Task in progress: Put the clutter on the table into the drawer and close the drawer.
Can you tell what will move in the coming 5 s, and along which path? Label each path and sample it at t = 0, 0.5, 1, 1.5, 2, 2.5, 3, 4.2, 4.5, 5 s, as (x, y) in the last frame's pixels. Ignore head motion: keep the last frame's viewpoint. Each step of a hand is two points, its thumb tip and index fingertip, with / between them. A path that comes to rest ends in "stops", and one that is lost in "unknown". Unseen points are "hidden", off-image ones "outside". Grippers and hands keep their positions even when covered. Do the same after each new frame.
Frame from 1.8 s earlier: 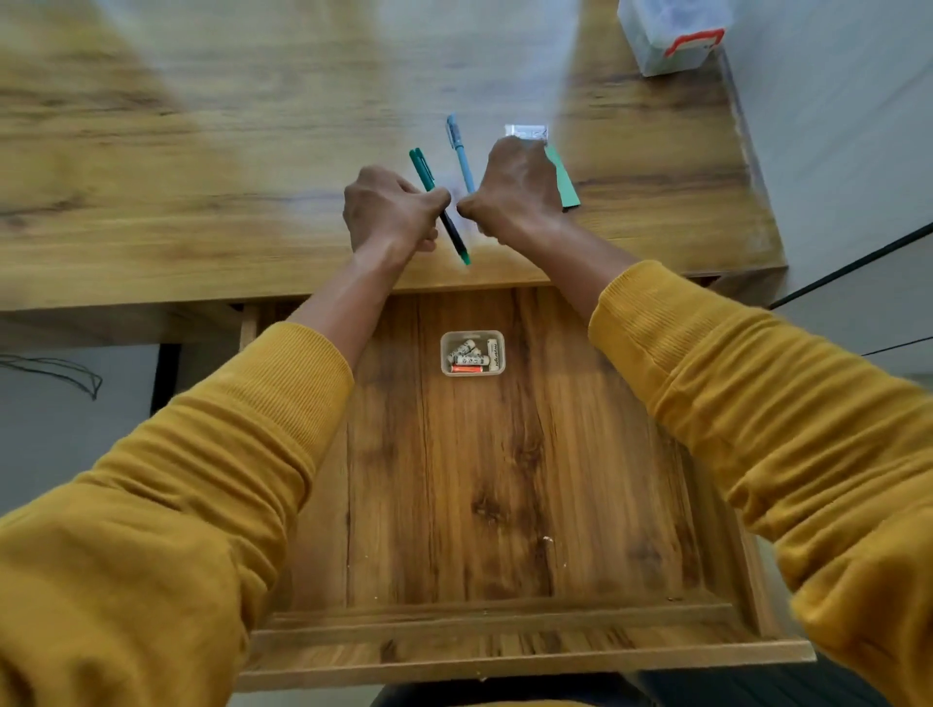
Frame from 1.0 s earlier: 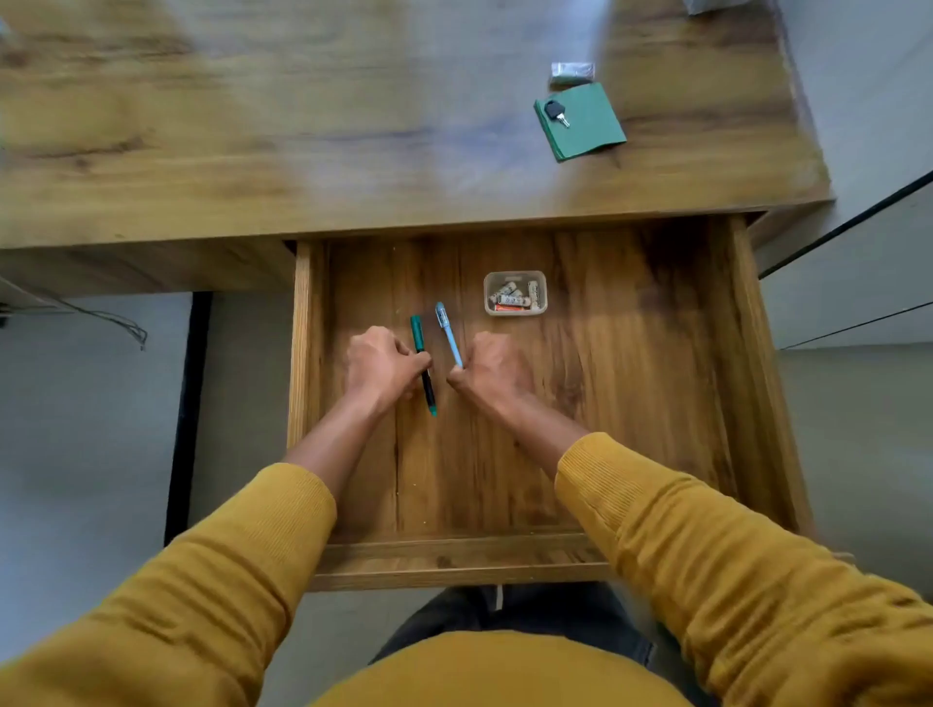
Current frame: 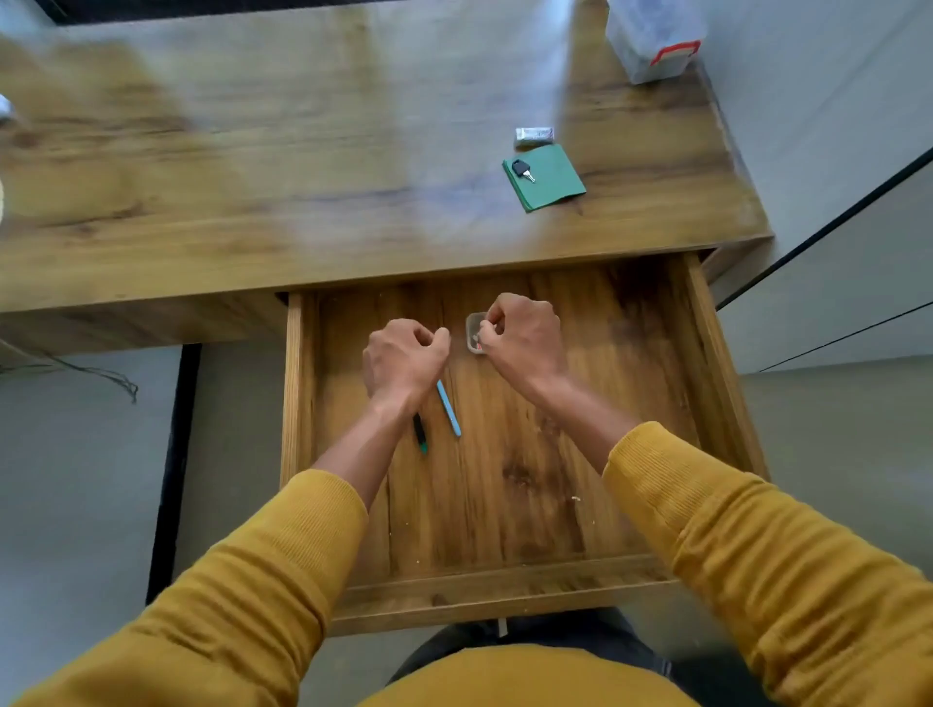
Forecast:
black-headed key: (523, 171) (523, 171) (523, 171) (525, 170) (524, 265) (494, 407) stops
white eraser: (534, 137) (534, 137) (534, 137) (536, 130) (551, 225) (522, 390) (516, 405) stops
green sticky note pad: (545, 176) (545, 176) (545, 176) (545, 176) (545, 176) (545, 176) (545, 176) (562, 149) (567, 168) (568, 340)
left hand: (444, 324)/(441, 351) (515, 182)/(504, 173) (537, 171)/(514, 159) (539, 172)/(516, 162) (541, 276)/(512, 255) (508, 415)/(487, 392) (500, 393)/(482, 369) (550, 184)/(548, 176) (495, 181)/(519, 194) (525, 320)/(520, 317)
right hand: (487, 317)/(490, 326) (551, 178)/(555, 164) (539, 133)/(534, 119) (550, 131)/(545, 121) (547, 227)/(559, 232) (516, 398)/(524, 393) (518, 378)/(532, 379) (575, 175)/(589, 149) (591, 178)/(593, 154) (584, 321)/(594, 307)

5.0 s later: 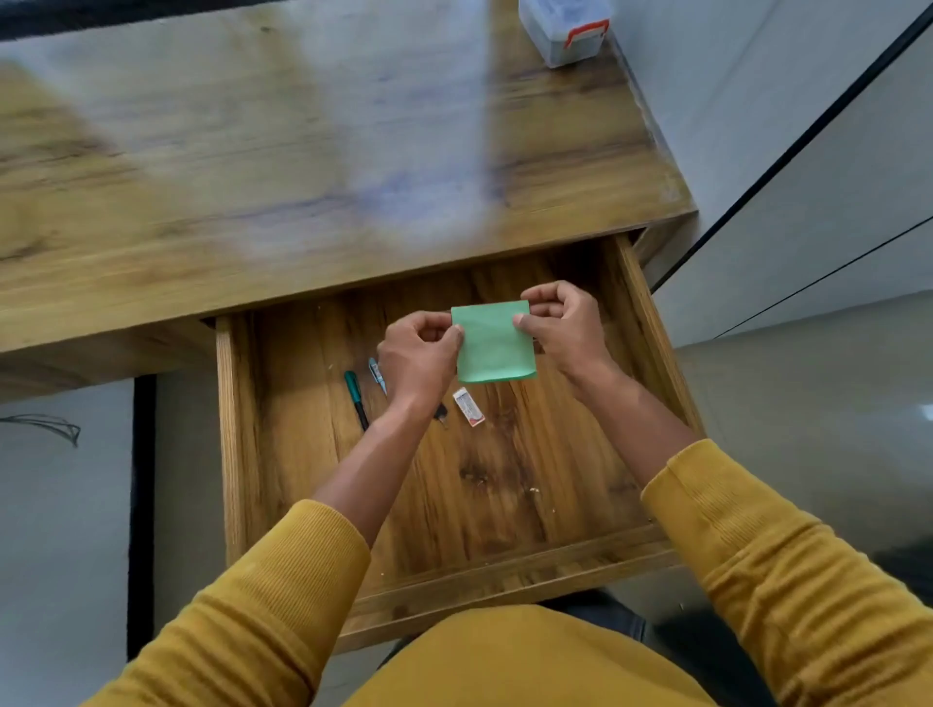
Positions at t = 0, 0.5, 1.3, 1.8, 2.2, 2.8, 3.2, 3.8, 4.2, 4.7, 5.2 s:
green sticky note pad: (493, 341) (517, 378) (500, 409) (500, 409) (500, 409) (500, 409) (500, 409) (500, 409) hidden hidden hidden
wooden drawer: (459, 430) (459, 430) (459, 430) (463, 425) (461, 432) (458, 413) (450, 396) (439, 365) (434, 340) (431, 322) (434, 316)
left hand: (457, 322)/(453, 319) (482, 371)/(480, 375) (490, 454)/(495, 452) (479, 627)/(476, 562) (466, 630)/(473, 562) (462, 589)/(456, 521) (453, 534)/(437, 468) (440, 450)/(398, 352) (428, 393)/(368, 285) (425, 359)/(359, 248) (419, 337)/(361, 249)
right hand: (517, 317)/(526, 300) (529, 378)/(536, 346) (490, 430)/(488, 425) (476, 596)/(476, 558) (496, 622)/(490, 565) (484, 580)/(479, 526) (474, 530)/(478, 476) (452, 447)/(470, 393) (444, 397)/(443, 289) (433, 361)/(437, 229) (431, 339)/(436, 245)

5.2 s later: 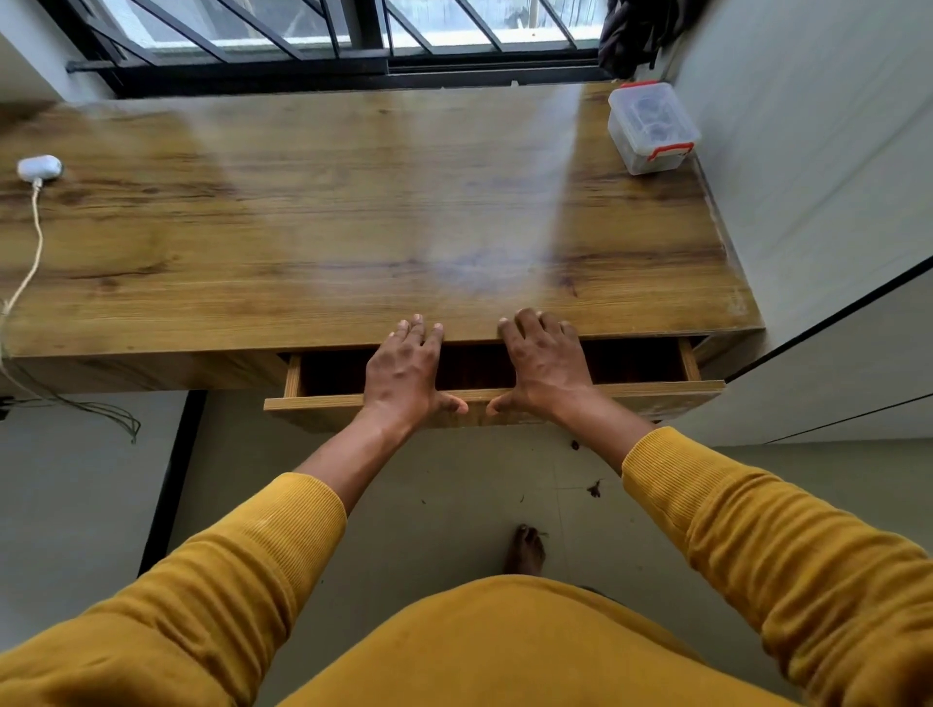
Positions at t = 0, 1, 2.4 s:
wooden drawer: (490, 388) (491, 359) (480, 356)
left hand: (473, 406)/(434, 316) (453, 358)/(438, 335) (452, 333)/(430, 345)
right hand: (484, 410)/(503, 323) (502, 359)/(517, 324) (473, 306)/(505, 310)

